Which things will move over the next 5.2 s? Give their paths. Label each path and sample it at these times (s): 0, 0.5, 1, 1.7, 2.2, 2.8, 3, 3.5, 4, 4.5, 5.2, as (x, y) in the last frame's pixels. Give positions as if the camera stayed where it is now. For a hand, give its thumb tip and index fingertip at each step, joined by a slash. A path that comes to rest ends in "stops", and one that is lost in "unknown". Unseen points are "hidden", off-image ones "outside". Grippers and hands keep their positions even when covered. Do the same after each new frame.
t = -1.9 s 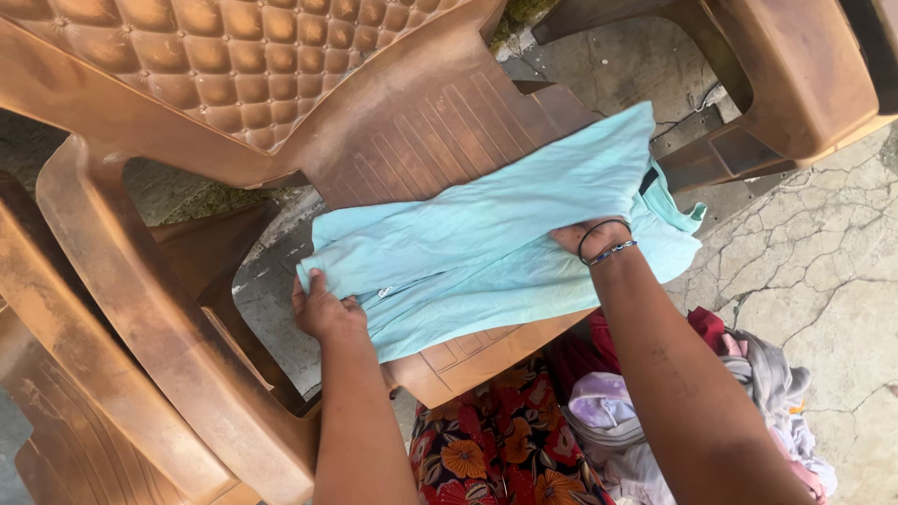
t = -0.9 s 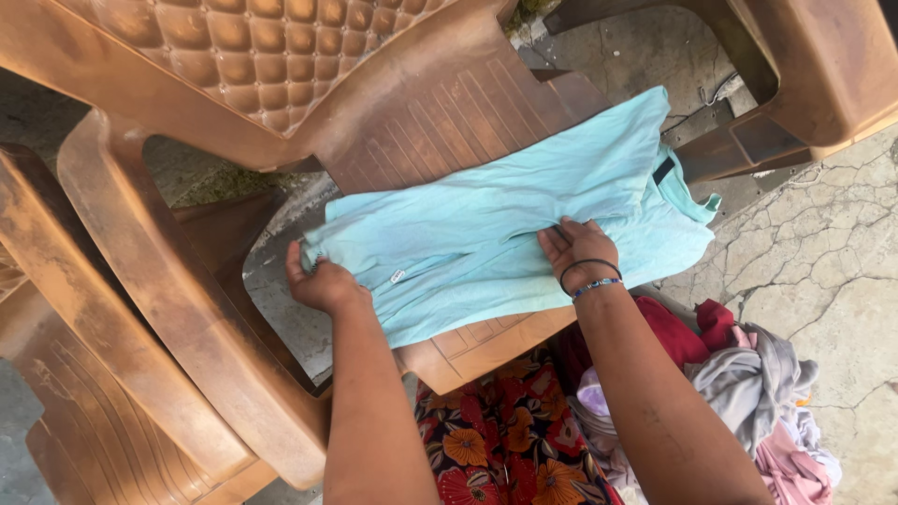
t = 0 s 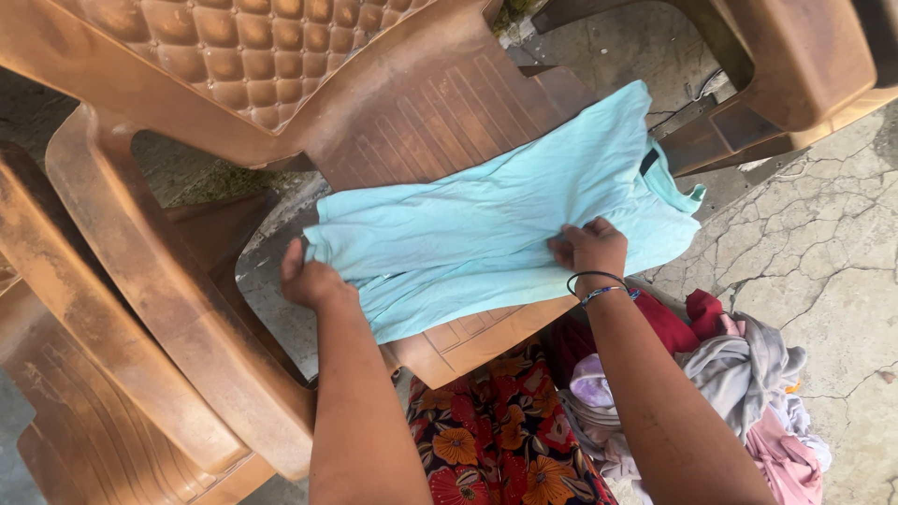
left hand: (307, 257)/(301, 237) (377, 216)/(380, 190) (331, 202)/(335, 200) (439, 246)/(377, 219) (439, 244)/(380, 220) (404, 233)/(345, 225) (335, 240)/(332, 278) (340, 240)/(345, 282) (336, 230)/(339, 263) (331, 228)/(335, 256) (274, 163)/(273, 199)
right hand: (568, 226)/(572, 233) (589, 166)/(587, 160) (568, 129)/(565, 122) (549, 196)/(579, 147) (544, 191)/(569, 143) (540, 197)/(569, 148) (540, 196)/(567, 147) (537, 198)/(562, 150) (538, 201)/(563, 154) (523, 208)/(539, 165) (369, 224)/(379, 184)

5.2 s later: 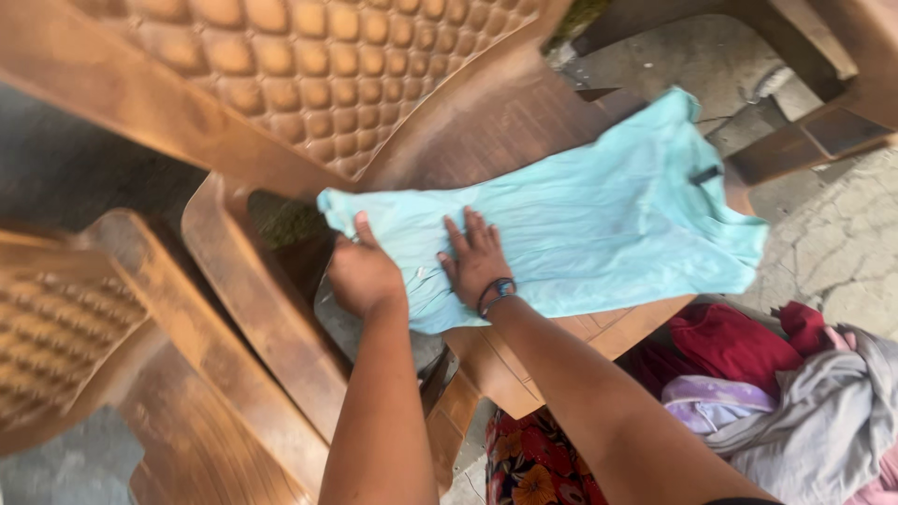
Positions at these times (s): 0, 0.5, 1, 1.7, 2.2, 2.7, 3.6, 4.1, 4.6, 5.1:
light blue t-shirt: (561, 236) (542, 230) (538, 226) (597, 177) (603, 174) (594, 190) (601, 187) (612, 200) (600, 212) (604, 202)
left hand: (364, 211)/(361, 241) (332, 193)/(335, 221) (365, 193)/(365, 212) (457, 171)/(450, 163) (638, 171)/(614, 153) (657, 234)/(623, 200) (524, 245)/(512, 258) (574, 238)/(536, 194) (572, 222)/(508, 171) (533, 192)/(508, 141)
right hand: (442, 254)/(447, 215) (465, 219)/(469, 187) (517, 190)/(479, 179) (593, 171)/(522, 150) (706, 134)/(657, 149) (665, 194)/(650, 162) (706, 176)/(720, 149) (647, 192)/(640, 155) (602, 149)/(611, 100) (629, 126)/(649, 65)

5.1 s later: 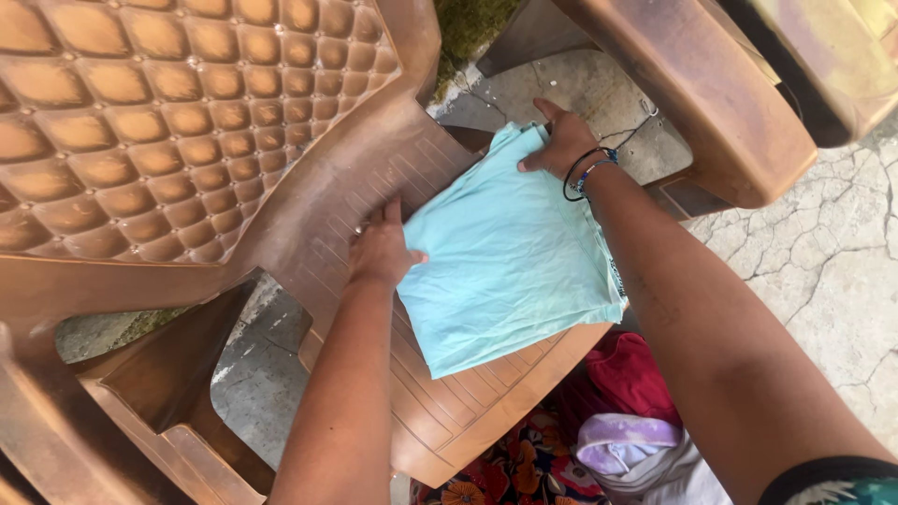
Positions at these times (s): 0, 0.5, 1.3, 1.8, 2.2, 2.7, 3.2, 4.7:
light blue t-shirt: (505, 260) (475, 256) (424, 245) (423, 243) (414, 246) (411, 247) (405, 246) (400, 250)
left hand: (425, 258)/(392, 201) (374, 274)/(359, 243) (303, 257)/(302, 258) (326, 258)/(325, 225) (380, 278)/(337, 243) (377, 277)/(331, 242) (343, 291)/(316, 277) (365, 355)/(386, 363)
right hand: (523, 173)/(539, 103) (516, 173)/(510, 146) (401, 365)/(390, 331) (422, 330)/(409, 319) (470, 194)/(492, 133) (435, 203)/(417, 158) (510, 191)/(510, 169) (516, 206)/(516, 213)

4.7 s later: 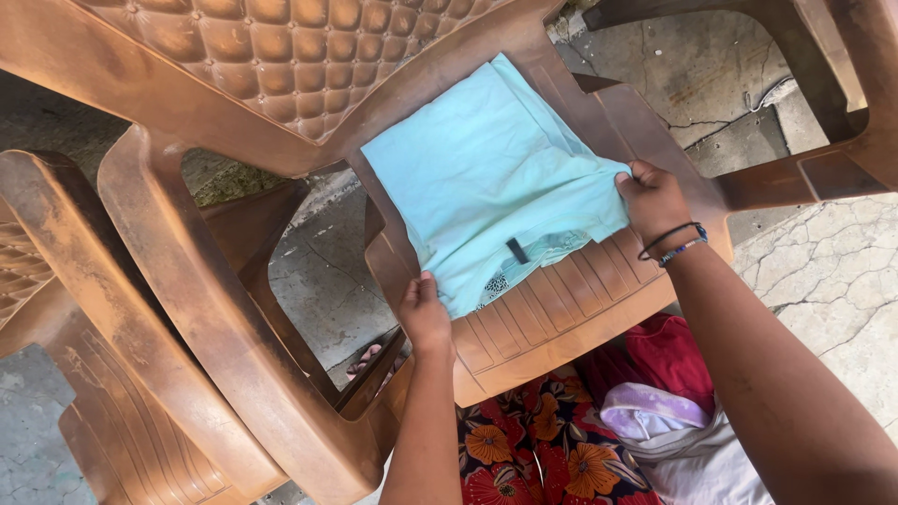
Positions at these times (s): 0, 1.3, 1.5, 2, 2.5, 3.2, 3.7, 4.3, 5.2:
light blue t-shirt: (491, 182) (491, 186) (493, 188) (496, 190) (497, 192) (487, 189) (486, 183) (463, 179) (463, 179)
left hand: (424, 272)/(440, 286) (459, 316)/(449, 284) (486, 317)/(452, 278) (452, 233)/(432, 245) (459, 259)/(453, 267) (536, 296)/(514, 293) (501, 307)/(499, 305) (505, 228)/(453, 183) (491, 222)/(450, 145)
right hand: (616, 174)/(611, 181) (605, 228)/(598, 201) (616, 233)/(610, 191) (554, 170)/(573, 172) (562, 197)/(587, 196) (562, 242)/(573, 230) (599, 255)/(587, 256) (501, 201)/(494, 151) (485, 179)/(481, 125)

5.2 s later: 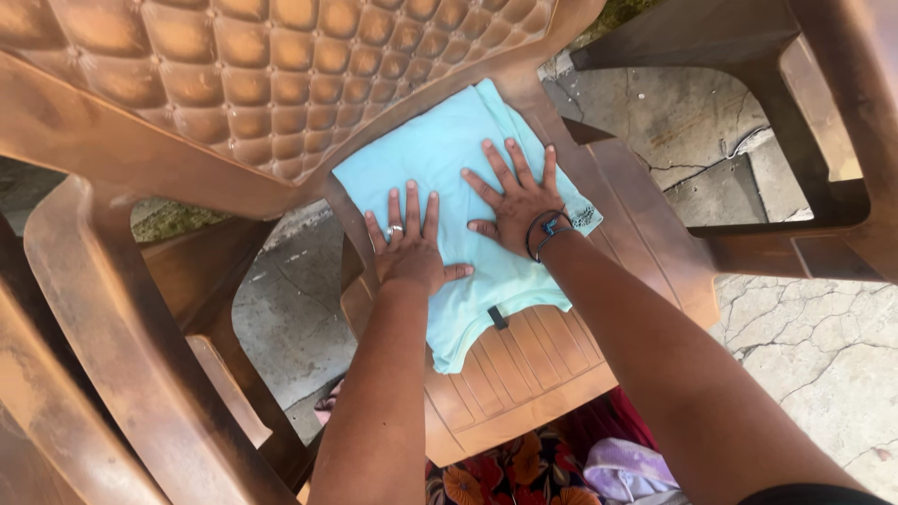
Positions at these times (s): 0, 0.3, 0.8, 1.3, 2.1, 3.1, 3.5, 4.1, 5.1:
light grey garment: (824, 472) (824, 472) (824, 472) (824, 472) (824, 472) outside hidden hidden hidden
left hand: (474, 273)/(431, 192) (472, 274)/(429, 188) (469, 274)/(427, 185) (467, 277)/(421, 191) (563, 452)/(553, 389) outside unknown
right hand: (468, 228)/(464, 172) (466, 226)/(465, 170) (572, 234)/(603, 188) (555, 278)/(593, 235) (663, 500)/(722, 486) outside unknown

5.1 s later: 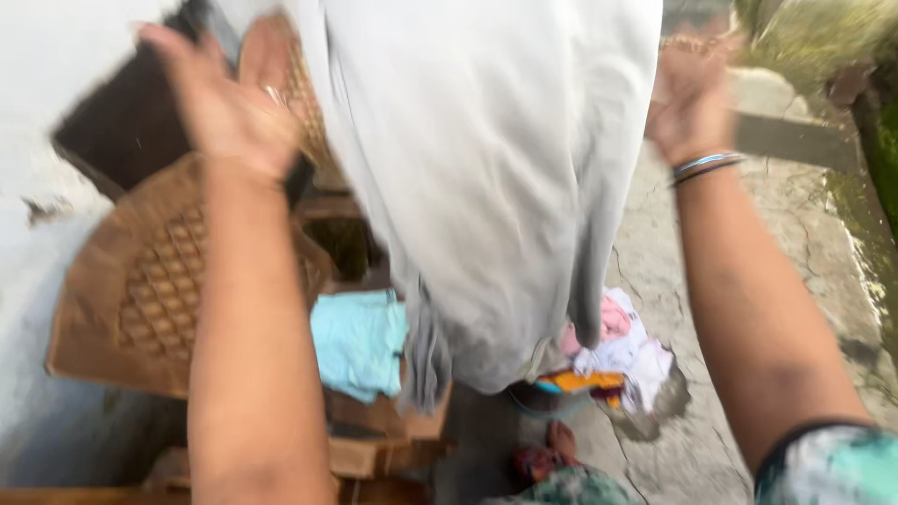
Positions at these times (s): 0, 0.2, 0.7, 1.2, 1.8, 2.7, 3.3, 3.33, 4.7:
light grey garment: (484, 168) (500, 198) (526, 217) (486, 173) (459, 225) (435, 209) (436, 214) (433, 211) (463, 216)
left hand: (224, 135)/(276, 89) (419, 210)/(505, 221) (403, 159)/(437, 164) (342, 168)/(347, 170) (293, 236)/(297, 249) (239, 288)/(216, 263) (150, 259)/(162, 256) (161, 249)/(166, 247) (450, 162)/(450, 142)
right hand: (731, 49)/(666, 26) (617, 153)/(548, 172) (665, 69)/(596, 104) (658, 50)/(608, 60) (580, 72)/(574, 71) (589, 90)/(579, 73) (607, 41)/(605, 43) (599, 53)/(598, 54) (463, 167)/(448, 143)

